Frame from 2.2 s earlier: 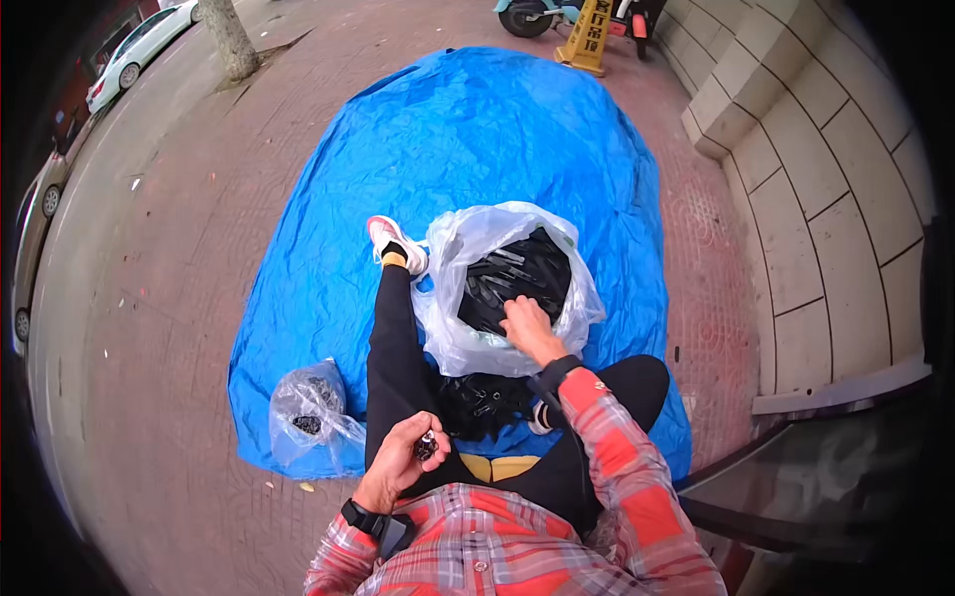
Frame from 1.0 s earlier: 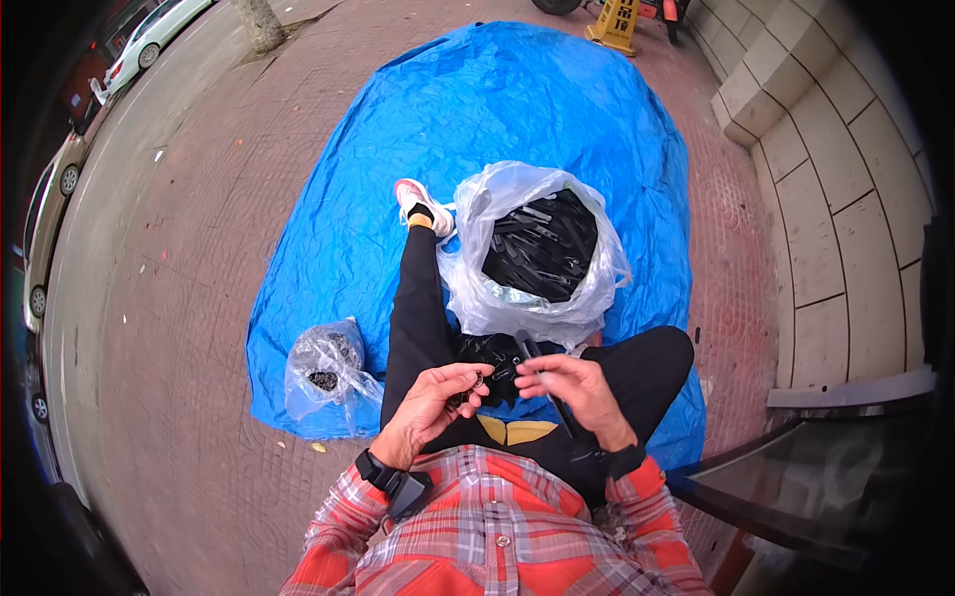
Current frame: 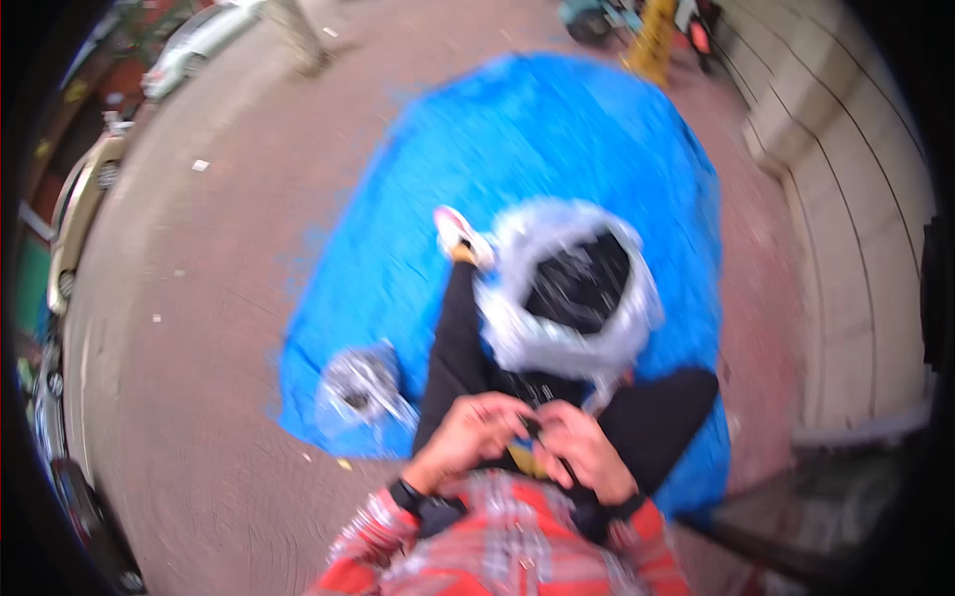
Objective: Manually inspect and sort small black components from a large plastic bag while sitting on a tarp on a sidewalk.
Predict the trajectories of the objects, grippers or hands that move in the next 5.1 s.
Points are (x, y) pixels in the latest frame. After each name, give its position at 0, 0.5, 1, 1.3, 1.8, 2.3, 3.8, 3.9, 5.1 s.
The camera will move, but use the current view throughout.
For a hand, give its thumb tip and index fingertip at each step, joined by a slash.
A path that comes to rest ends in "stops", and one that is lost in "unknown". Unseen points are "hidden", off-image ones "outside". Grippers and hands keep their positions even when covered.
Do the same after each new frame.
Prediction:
black strap: (531, 428) (525, 420) (536, 426) (527, 415) (539, 409) (531, 407) (535, 417) (535, 417) (538, 433)
left hand: (515, 418)/(527, 411) (521, 420)/(534, 408) (535, 427)/(542, 413) (534, 420)/(532, 406) (543, 415)/(538, 404) (529, 411)/(534, 400) (526, 418)/(529, 412) (526, 418)/(529, 412) (520, 429)/(530, 419)
right hand: (548, 439)/(537, 425) (545, 436)/(541, 438) (550, 424)/(549, 430) (532, 429)/(542, 415) (553, 400)/(546, 413) (544, 398)/(539, 407) (548, 406)/(535, 421) (547, 408)/(534, 422) (535, 439)/(543, 425)

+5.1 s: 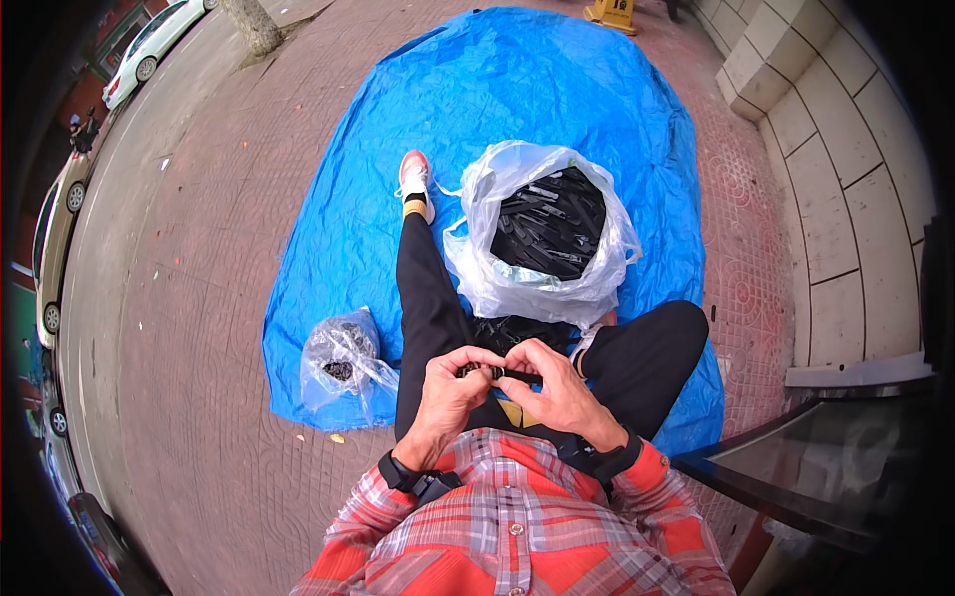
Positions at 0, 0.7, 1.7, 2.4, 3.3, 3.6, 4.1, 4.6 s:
black strap: (509, 374) (512, 372) hidden (507, 384) (502, 361) (498, 356) (495, 363) hidden
left hand: (490, 372)/(498, 359) (523, 381)/(528, 367) (522, 355)/(523, 350) (496, 375)/(500, 365) (472, 347)/(494, 364) (496, 352)/(498, 369) (482, 344)/(488, 356) (466, 363)/(474, 357)
right hand: (506, 380)/(513, 364) (536, 368)/(532, 372) (528, 347)/(521, 344) (507, 353)/(512, 360) (514, 366)/(507, 378) (505, 365)/(505, 376) (506, 356)/(509, 358) (556, 256)/(555, 250)

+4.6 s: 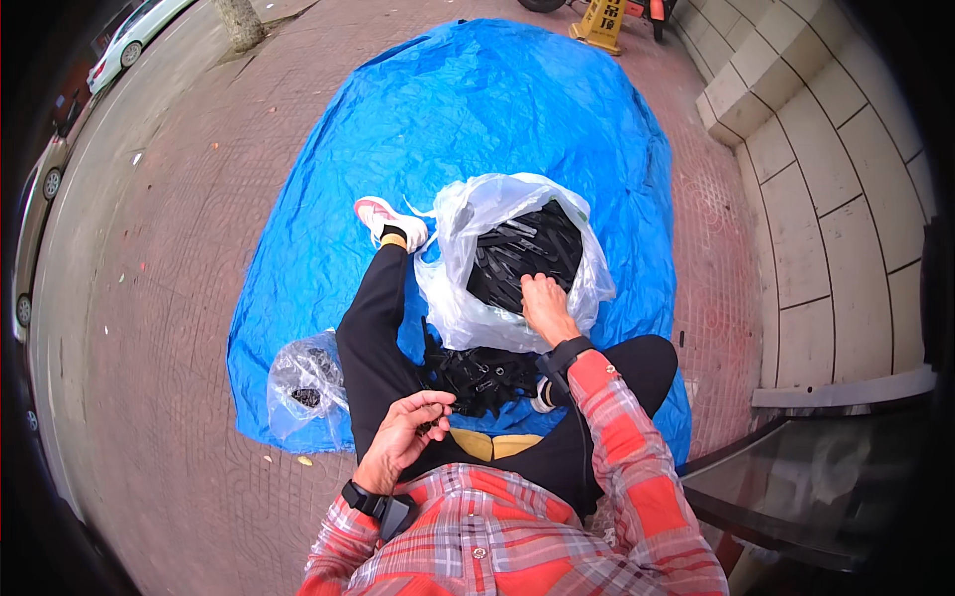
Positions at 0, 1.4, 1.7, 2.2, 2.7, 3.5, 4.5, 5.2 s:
black strap: hidden (486, 421) (473, 418) (482, 428) (466, 426) (457, 429) (469, 404) (470, 403)
left hand: (437, 408)/(446, 402) (445, 394)/(452, 395) (456, 399)/(466, 394) (455, 413)/(464, 395) (462, 436)/(467, 417) (467, 439)/(468, 422) (470, 409)/(469, 395) (461, 404)/(467, 393)
right hand: (527, 293)/(526, 287) (492, 428)/(489, 419) (480, 429)/(477, 422) (483, 428)/(478, 425) (476, 429)/(472, 420) (477, 427)/(479, 431) (479, 391)/(471, 400) (485, 389)/(474, 399)

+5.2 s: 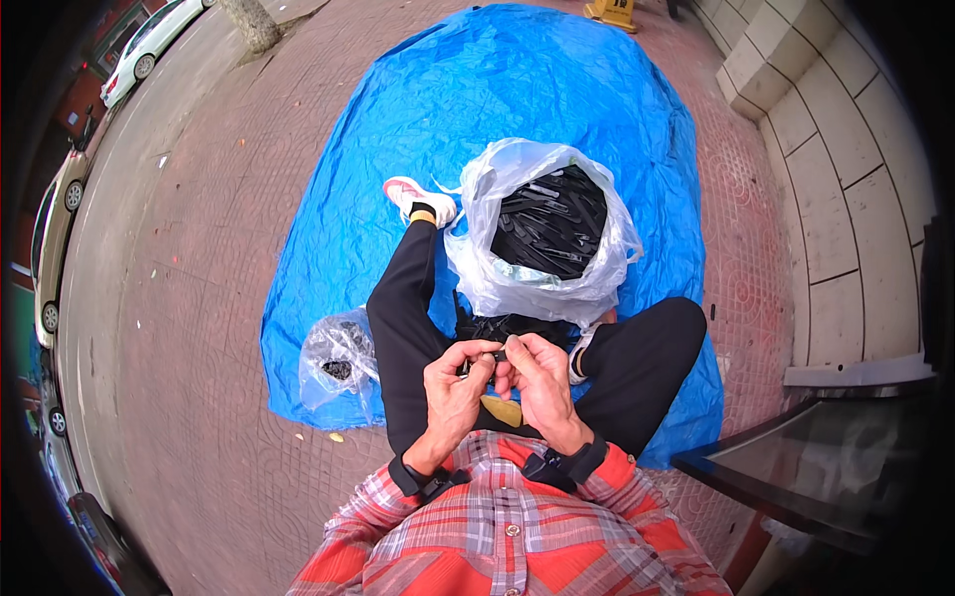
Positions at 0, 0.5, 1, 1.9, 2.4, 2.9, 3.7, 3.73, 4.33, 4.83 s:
left hand: (489, 357)/(496, 346) (491, 360)/(497, 351) (491, 362)/(496, 352) (477, 360)/(490, 343) (494, 370)/(496, 352) (502, 381)/(497, 365) (478, 355)/(492, 357) (464, 339)/(485, 347) (496, 356)/(498, 363) (466, 343)/(488, 340)
right hand: (513, 341)/(503, 352) (516, 341)/(504, 357) (516, 344)/(506, 359) (503, 372)/(508, 351) (502, 372)/(506, 364) (508, 360)/(497, 361) (516, 368)/(510, 383) (516, 364)/(509, 380) (510, 357)/(509, 364) (574, 258)/(572, 252)

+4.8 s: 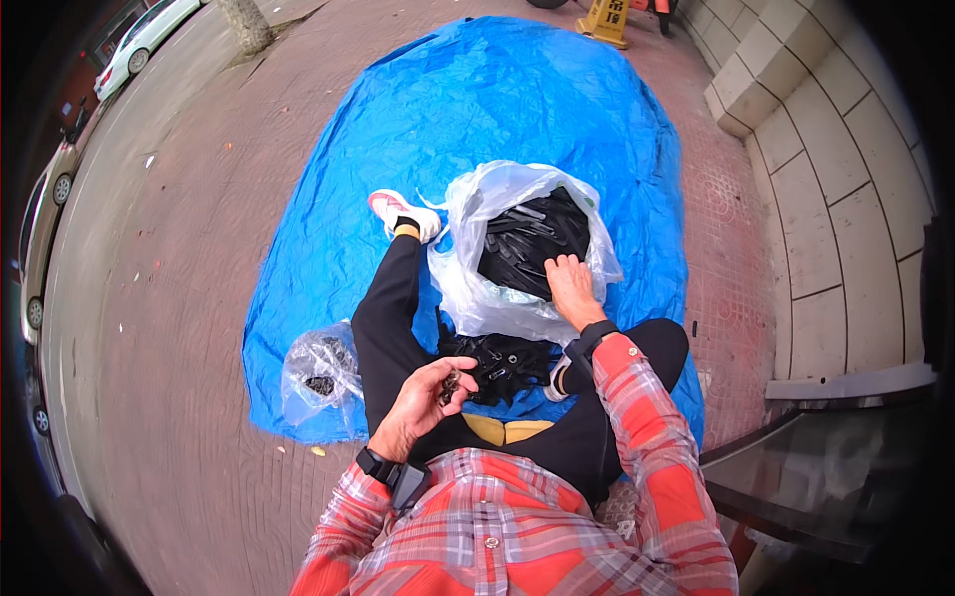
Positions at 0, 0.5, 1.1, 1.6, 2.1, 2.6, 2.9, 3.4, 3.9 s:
black strap: hidden (570, 278) (551, 363) (516, 371) (527, 367) (525, 372) (516, 377) (487, 393) (473, 402)
left hand: (448, 363)/(470, 360) (427, 354)/(439, 353) (467, 381)/(472, 369) (462, 381)/(468, 364) (471, 376)/(469, 354) (476, 379)/(477, 358) (480, 385)/(481, 364) (481, 401)/(481, 381) (491, 414)/(488, 400)
right hand: (556, 277)/(553, 271) (561, 285)/(579, 254) (536, 364)/(537, 358) (539, 366)/(529, 361) (532, 366)/(523, 357) (528, 371)/(520, 363) (519, 376)/(509, 368) (506, 402)/(502, 393) (491, 413)/(491, 417)

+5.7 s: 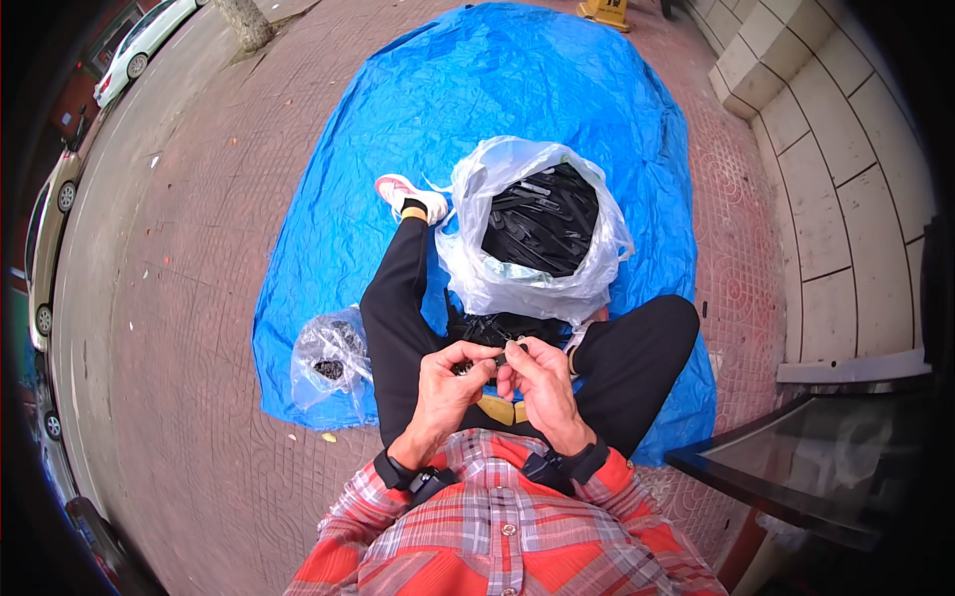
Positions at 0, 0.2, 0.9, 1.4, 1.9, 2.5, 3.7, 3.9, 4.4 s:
left hand: (491, 360)/(496, 354) (493, 363)/(496, 356) (490, 362)/(498, 349) (473, 373)/(488, 361) (496, 378)/(497, 354) (502, 381)/(497, 368) (490, 364)/(497, 363) (485, 362)/(489, 358) (443, 359)/(454, 355)
right hand: (515, 344)/(506, 361) (514, 346)/(506, 362) (500, 380)/(498, 365) (504, 372)/(501, 358) (502, 376)/(504, 370) (509, 358)/(499, 361) (500, 368)/(512, 348) (508, 372)/(505, 380) (533, 299)/(532, 291)

